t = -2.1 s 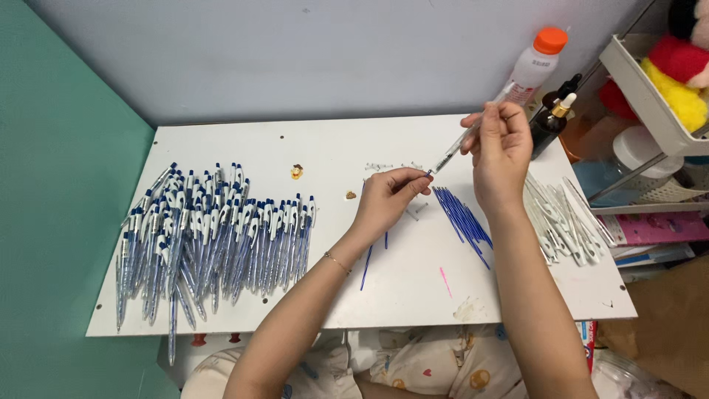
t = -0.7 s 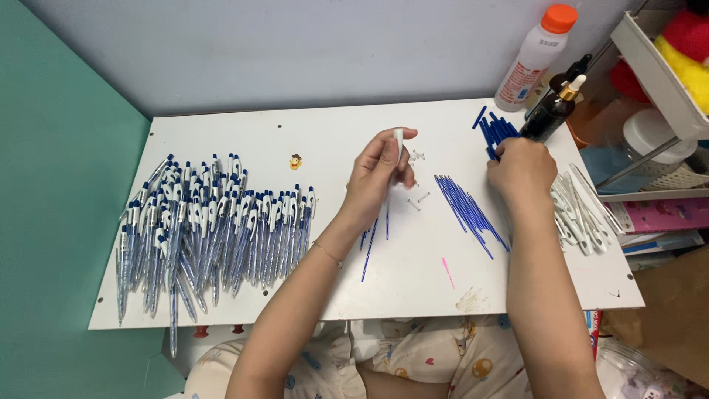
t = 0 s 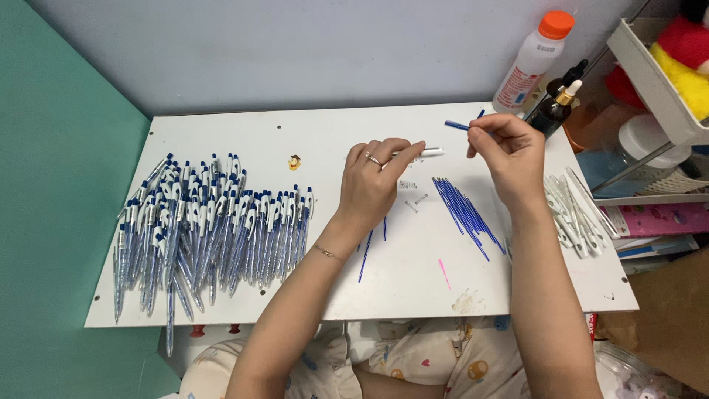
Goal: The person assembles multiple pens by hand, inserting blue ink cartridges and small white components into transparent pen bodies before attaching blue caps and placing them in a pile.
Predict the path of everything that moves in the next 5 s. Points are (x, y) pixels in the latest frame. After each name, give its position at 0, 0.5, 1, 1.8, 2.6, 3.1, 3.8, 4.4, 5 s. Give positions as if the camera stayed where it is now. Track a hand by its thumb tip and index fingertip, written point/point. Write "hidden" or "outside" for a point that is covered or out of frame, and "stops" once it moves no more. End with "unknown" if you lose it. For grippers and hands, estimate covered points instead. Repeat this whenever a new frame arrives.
clear pen barrel with white clip: (412, 154) (413, 152) (415, 154) (410, 156) (413, 158) (414, 158) (429, 176) (430, 176) (416, 168)
blue pen plunger: (459, 126) (460, 135) (464, 135) (472, 138) (459, 151) (454, 144) (451, 141) (447, 140) (444, 140)
left hand: (397, 157)/(423, 144) (390, 159)/(417, 141) (396, 159)/(421, 143) (394, 156)/(419, 145) (384, 158)/(419, 148) (390, 163)/(421, 148) (421, 175)/(435, 163) (423, 174)/(438, 163) (405, 175)/(414, 154)
right hand: (470, 131)/(472, 121) (481, 120)/(467, 124) (473, 126)/(464, 128) (471, 140)/(465, 133) (446, 149)/(445, 140) (447, 144)/(439, 143) (451, 135)/(449, 131) (451, 136)/(447, 135) (462, 126)/(449, 126)

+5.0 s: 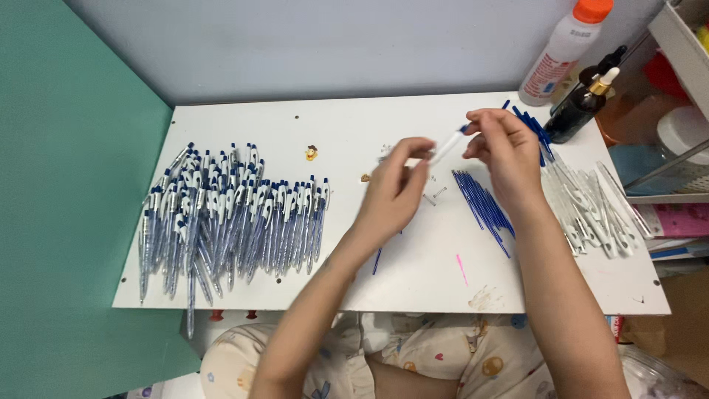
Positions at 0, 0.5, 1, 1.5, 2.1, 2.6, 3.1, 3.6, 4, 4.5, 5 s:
clear pen barrel with white clip: (434, 158) (239, 207) hidden hidden hidden hidden hidden hidden hidden hidden hidden
blue ink refill: hidden (391, 185) (391, 185) (391, 185) (408, 171) (441, 159) (447, 160) (452, 164) (447, 170) (450, 176) (447, 181)
small metal spring: hidden (428, 201) (446, 182) (446, 170) (444, 150) (438, 144) (428, 154) (424, 136) (428, 139) (436, 146) (443, 154)
left hand: (422, 165)/(432, 144) (256, 226)/(245, 213) (308, 186)/(310, 175) (365, 181)/(360, 173) (365, 195)/(365, 181) (391, 170)/(396, 165) (397, 171)/(404, 164) (422, 157)/(424, 148) (424, 159)/(427, 153) (429, 165)/(432, 161) (434, 171)/(437, 168)
right hand: (484, 115)/(470, 115) (444, 194)/(442, 181) (462, 179)/(452, 169) (452, 172)/(443, 167) (453, 154)/(446, 148) (448, 145)/(441, 136) (434, 159)/(427, 145) (536, 188)/(568, 172) (563, 184)/(566, 182) (558, 191)/(569, 185) (624, 106)/(624, 103)

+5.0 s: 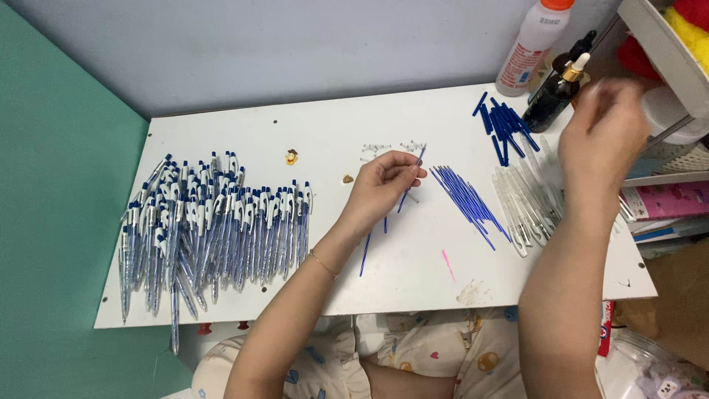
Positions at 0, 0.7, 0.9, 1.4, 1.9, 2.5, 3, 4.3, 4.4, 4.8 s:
blue ink refill: (411, 180) (428, 171) (430, 171) (431, 171) (374, 145) hidden hidden hidden hidden hidden
small metal spring: (422, 152) (434, 160) (434, 160) (438, 161) hidden hidden hidden hidden hidden hidden
clear pen barrel with white clip: hidden (491, 115) (491, 116) (491, 117) (439, 136) (390, 150) (398, 145) (438, 179) (439, 182) (442, 187)
blue pen plunger: hidden hidden hidden hidden hidden hidden hidden (472, 128) (467, 132) (454, 135)
left hand: (415, 169)/(418, 165) (421, 175)/(425, 171) (423, 176)/(427, 172) (424, 177)/(428, 173) (407, 161)/(415, 135) (377, 139)/(399, 140) (399, 144)/(412, 138) (434, 175)/(449, 165) (438, 178)/(453, 168) (439, 181)/(455, 167)
right hand: (595, 94)/(595, 90) (533, 84)/(530, 77) (530, 85)/(529, 79) (530, 85)/(527, 81) (448, 121)/(446, 137) (429, 144)/(430, 153) (503, 151)/(505, 144) (474, 121)/(486, 96) (464, 126)/(479, 100) (446, 138)/(457, 114)

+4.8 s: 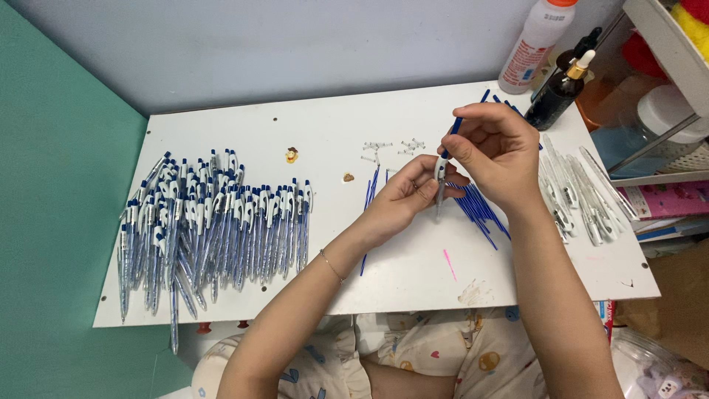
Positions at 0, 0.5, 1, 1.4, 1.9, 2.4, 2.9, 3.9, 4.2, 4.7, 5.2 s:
blue pen plunger: (453, 133) (447, 137) (447, 140) (443, 142) hidden hidden hidden hidden hidden hidden (447, 146)
left hand: (438, 180)/(455, 165) (439, 182)/(455, 166) (440, 182)/(457, 169) (441, 184)/(455, 170) (440, 184)/(454, 168) (447, 191)/(454, 178) (447, 190)/(454, 178) (447, 190)/(455, 174) (448, 192)/(455, 177) (444, 192)/(455, 176) (442, 188)/(453, 175)
right hand: (446, 136)/(457, 112) (441, 143)/(446, 123) (438, 152)/(447, 132) (433, 156)/(443, 139) (431, 153)/(441, 147) (433, 153)/(446, 155) (436, 142)/(440, 156) (441, 133)/(440, 149) (435, 140)/(439, 152) (440, 144)/(449, 158) (437, 153)/(441, 140)

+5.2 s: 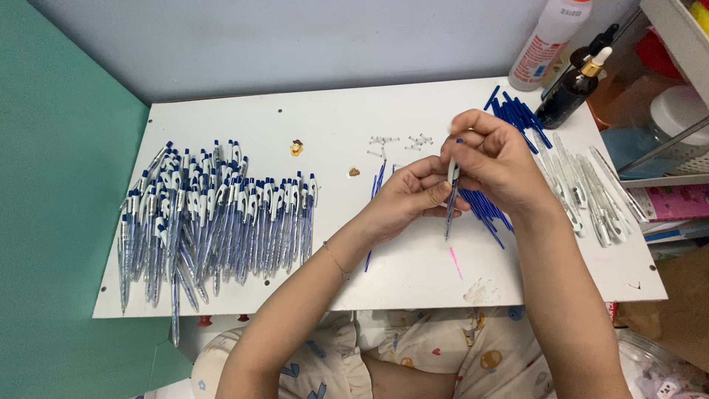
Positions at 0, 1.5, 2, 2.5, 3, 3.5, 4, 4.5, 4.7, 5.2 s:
clear pen barrel with white clip: (452, 194) (452, 193) (453, 198) (453, 199) (454, 201) (454, 202) (455, 203) (438, 168) (333, 162) hidden
blue pen plunger: (459, 142) (461, 145) hidden hidden hidden hidden hidden (452, 134) (347, 145) hidden
left hand: (452, 185)/(463, 172) (453, 184)/(464, 173) (456, 189)/(466, 178) (456, 189)/(468, 178) (456, 190)/(467, 182) (455, 191)/(465, 181) (456, 192)/(466, 182) (437, 171)/(442, 156) (334, 185)/(333, 164) (200, 220)/(193, 207)
right hand: (448, 148)/(453, 135) (465, 133)/(449, 138) (458, 143)/(467, 146) (456, 146)/(471, 151) (459, 148)/(469, 154) (450, 150)/(463, 151) (449, 155)/(462, 153) (473, 110)/(460, 111) (464, 153)/(474, 159) (466, 184)/(471, 182)

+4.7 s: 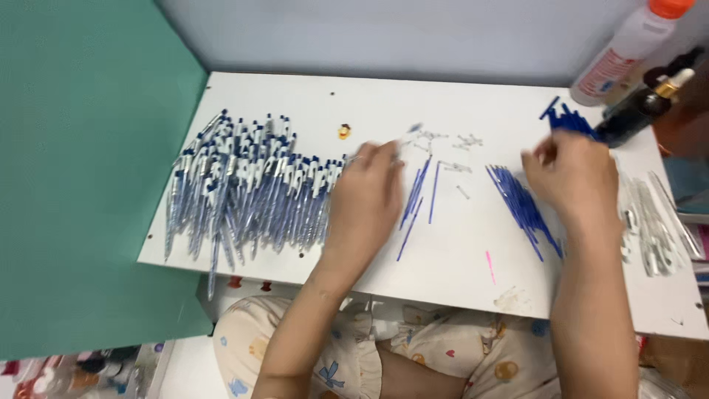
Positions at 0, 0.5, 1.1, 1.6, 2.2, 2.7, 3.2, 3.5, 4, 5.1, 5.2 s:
blue ink refill: hidden (518, 179) (519, 142) (495, 156) (484, 156) (484, 154) (482, 156) (478, 158) (497, 127) (435, 82) (431, 81)
small metal spring: hidden hidden hidden hidden (455, 154) (462, 152) (460, 153) (471, 157) hidden hidden hidden
left hand: (395, 165)/(398, 144) (256, 179)/(251, 166) (436, 143)/(445, 140) (432, 156)/(443, 147) (445, 151)/(446, 151) (453, 149)/(452, 151) (447, 152)/(452, 151) (462, 157)/(463, 157) (455, 148)/(458, 148) (463, 118)/(463, 119) (459, 117)/(458, 120)
right hand: (529, 155)/(538, 163) (523, 189)/(529, 187) (536, 156)/(527, 147) (509, 161)/(501, 155) (498, 163)/(489, 156) (499, 160)/(491, 153) (498, 161)/(490, 155) (489, 161)/(481, 157) (572, 180)/(590, 182) (623, 144)/(627, 147) (686, 120)/(679, 109)

